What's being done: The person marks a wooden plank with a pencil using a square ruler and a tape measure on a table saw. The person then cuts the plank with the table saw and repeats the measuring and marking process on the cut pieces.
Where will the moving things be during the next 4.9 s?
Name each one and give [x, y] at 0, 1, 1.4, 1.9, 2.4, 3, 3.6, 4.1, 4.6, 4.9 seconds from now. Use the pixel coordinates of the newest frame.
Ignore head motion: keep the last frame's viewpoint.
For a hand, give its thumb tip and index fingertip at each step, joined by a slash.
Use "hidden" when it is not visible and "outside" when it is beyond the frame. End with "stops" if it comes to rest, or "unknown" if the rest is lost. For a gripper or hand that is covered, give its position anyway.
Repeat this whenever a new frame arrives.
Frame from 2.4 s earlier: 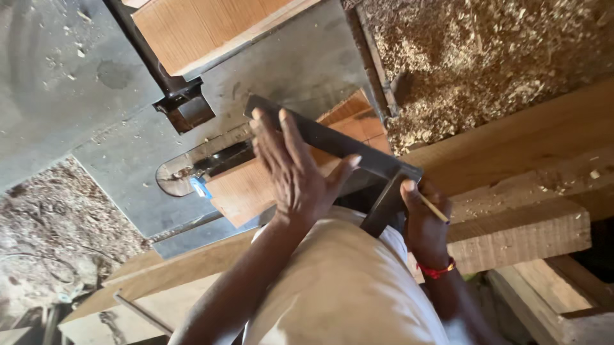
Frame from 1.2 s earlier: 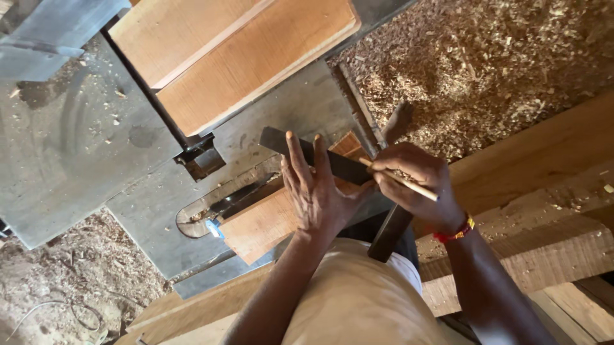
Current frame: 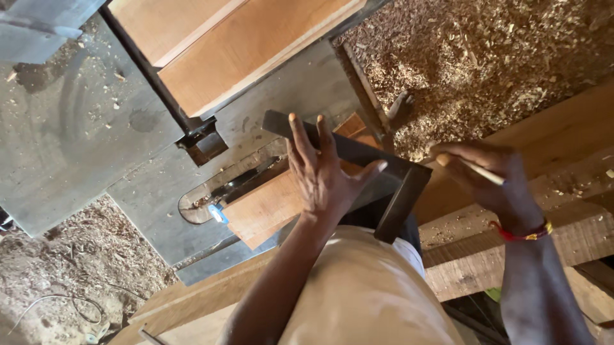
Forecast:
black metal try square: [357, 153] [354, 165] [361, 158] [364, 157] [363, 157] [292, 106] [283, 101] stops
white pencil: [472, 168] [421, 184] [408, 178] [407, 173] [405, 126] [572, 156] outside [305, 139] [357, 186] [444, 174]
short wooden plank: [168, 21] [168, 21] [168, 21] [168, 21] [168, 21] [168, 21] outside [279, 183] [292, 203] [292, 203]
left hand: [382, 163]/[321, 118] [350, 147]/[330, 109] [361, 137]/[338, 91] [366, 141]/[345, 85] [365, 142]/[347, 89] [257, 121]/[245, 125] [223, 146]/[208, 145] [245, 212]/[225, 184] [246, 200]/[227, 181] [233, 205]/[221, 188]
right hand: [436, 158]/[433, 146] [413, 174]/[414, 161] [396, 168]/[395, 156] [392, 159]/[393, 150] [382, 131]/[391, 138] [541, 127]/[547, 111] [272, 13]/outside [330, 191]/[285, 138] [336, 220]/[333, 157] [390, 200]/[424, 139]

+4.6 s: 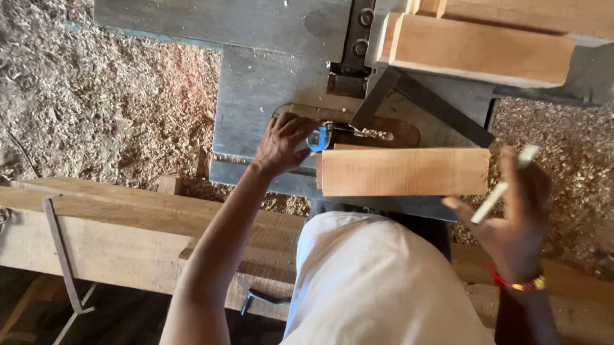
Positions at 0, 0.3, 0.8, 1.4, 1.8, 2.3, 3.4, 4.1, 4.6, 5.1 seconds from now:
white pencil: [504, 186] [581, 212] [602, 220] [474, 244] [524, 180] [528, 202] [500, 194] [491, 195] [557, 150] [554, 145]
blue tape measure: [319, 139] [312, 137] [302, 130] [441, 248] [314, 187] [363, 179] [366, 178] [366, 179] [348, 155] [265, 142]
left hand: [312, 150]/[321, 123] [299, 145]/[310, 124] [313, 133]/[292, 122] [468, 276]/[448, 232] [313, 180]/[317, 177] [372, 170]/[360, 170] [372, 170]/[361, 171] [372, 171]/[360, 173] [355, 149]/[352, 141] [276, 132]/[272, 133]
right hand: [444, 204]/[506, 155] [510, 212]/[582, 183] [553, 215]/[598, 193] [448, 252]/[443, 240] [491, 167]/[497, 168] [506, 177]/[498, 174] [473, 183]/[477, 176] [462, 185]/[464, 177] [531, 131]/[534, 126] [506, 134]/[501, 142]

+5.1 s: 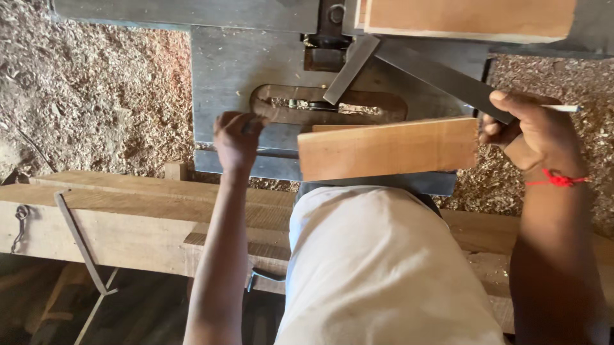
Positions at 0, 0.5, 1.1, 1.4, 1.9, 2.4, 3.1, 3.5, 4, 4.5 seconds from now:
black metal try square: [427, 71] [436, 118] [416, 165] [417, 169] [414, 165] [414, 162] [410, 165] [424, 168] outside [445, 160]
white pencil: [556, 108] [514, 206] [479, 239] [471, 215] [462, 214] [466, 208] [462, 102] [508, 233] outside [500, 218]
left hand: [260, 115]/[255, 116] [319, 71]/[312, 54] [421, 140]/[401, 116] [429, 147]/[407, 114] [424, 147]/[402, 115] [427, 145]/[405, 115] [425, 144]/[402, 113] [444, 139]/[419, 112] outside [423, 187]/[426, 162]
right hand: [502, 99]/[498, 109] [491, 210]/[469, 208] [477, 226]/[478, 208] [461, 204]/[463, 194] [453, 206]/[466, 198] [454, 193]/[466, 186] [448, 117]/[460, 126] [490, 217]/[493, 216] outside [493, 195]/[486, 190]

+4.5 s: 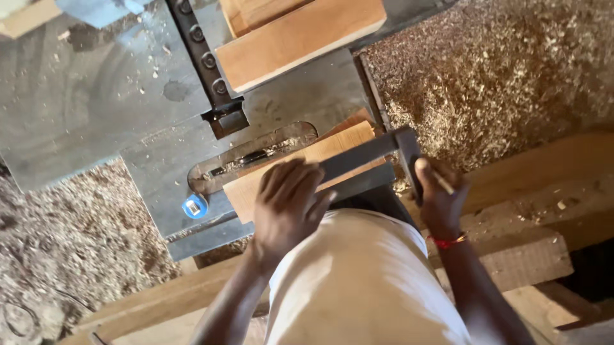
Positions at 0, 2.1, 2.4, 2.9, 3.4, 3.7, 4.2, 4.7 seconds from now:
black metal try square: [355, 156] [362, 172] [350, 166] [348, 167] [353, 164] [351, 160] [344, 140] [342, 139]
white pencil: [439, 179] hidden [388, 128] [419, 135] [451, 141] [447, 159] [435, 139] [426, 140]
left hand: [333, 192]/[319, 172] [349, 169]/[343, 151] [340, 180]/[329, 170] [341, 182]/[328, 166] [343, 182]/[327, 164] [340, 177]/[324, 164] [327, 149]/[322, 140] [322, 146]/[321, 142]

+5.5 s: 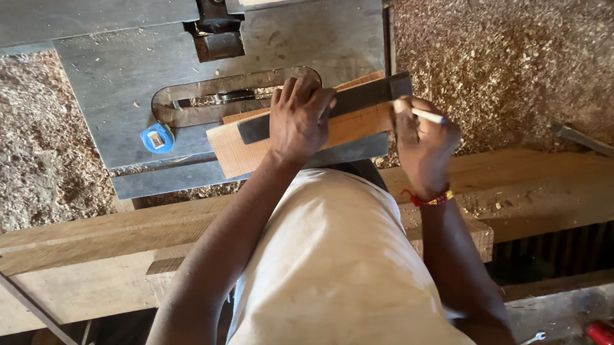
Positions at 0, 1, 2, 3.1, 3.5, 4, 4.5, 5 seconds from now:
black metal try square: [351, 99] [359, 125] [362, 125] [362, 126] [359, 131] [354, 119] [354, 115] [361, 108]
white pencil: [422, 114] [432, 143] [426, 118] [417, 117] [440, 139] [415, 185] [416, 184] [430, 169]
left hand: [327, 104]/[331, 96] [350, 153]/[349, 130] [354, 144]/[356, 130] [351, 145]/[355, 130] [357, 157]/[358, 132] [373, 130]/[355, 80] [372, 136]/[355, 67] [375, 134]/[360, 66]
right hand: [393, 104]/[395, 97] [414, 132]/[410, 127] [402, 107]/[404, 108] [392, 113]/[392, 116] [411, 135]/[412, 130] [391, 166]/[381, 173] [397, 161]/[381, 167] [414, 155]/[413, 152]

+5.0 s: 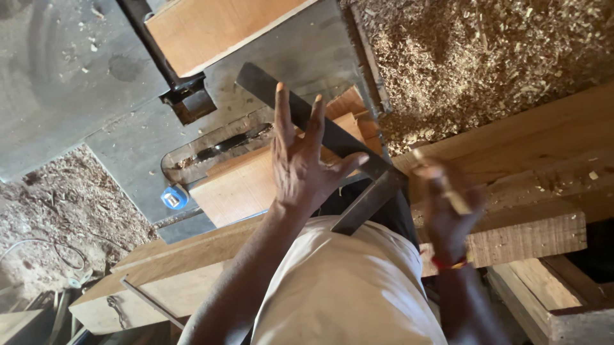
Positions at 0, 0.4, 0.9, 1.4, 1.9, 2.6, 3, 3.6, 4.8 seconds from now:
black metal try square: [336, 139] [335, 135] [339, 135] [343, 133] [348, 137] [353, 143] [332, 155] [344, 147] [348, 146]
white pencil: [441, 184] [390, 146] [416, 150] [456, 166] hidden hidden hidden [391, 186] [382, 130]
left hand: [362, 159]/[320, 99] [365, 158]/[321, 99] [370, 156]/[322, 96] [366, 156]/[326, 101] [373, 129]/[326, 69] [337, 125]/[306, 55] [332, 135]/[309, 94] [337, 120]/[310, 81] [347, 119]/[317, 75]
right hand: [418, 171]/[419, 164] [369, 144]/[366, 128] [379, 139]/[379, 131] [409, 160]/[404, 143] [285, 187]/[278, 178] [226, 244]/[219, 236] outside [373, 168]/[380, 159] [361, 127]/[366, 126]

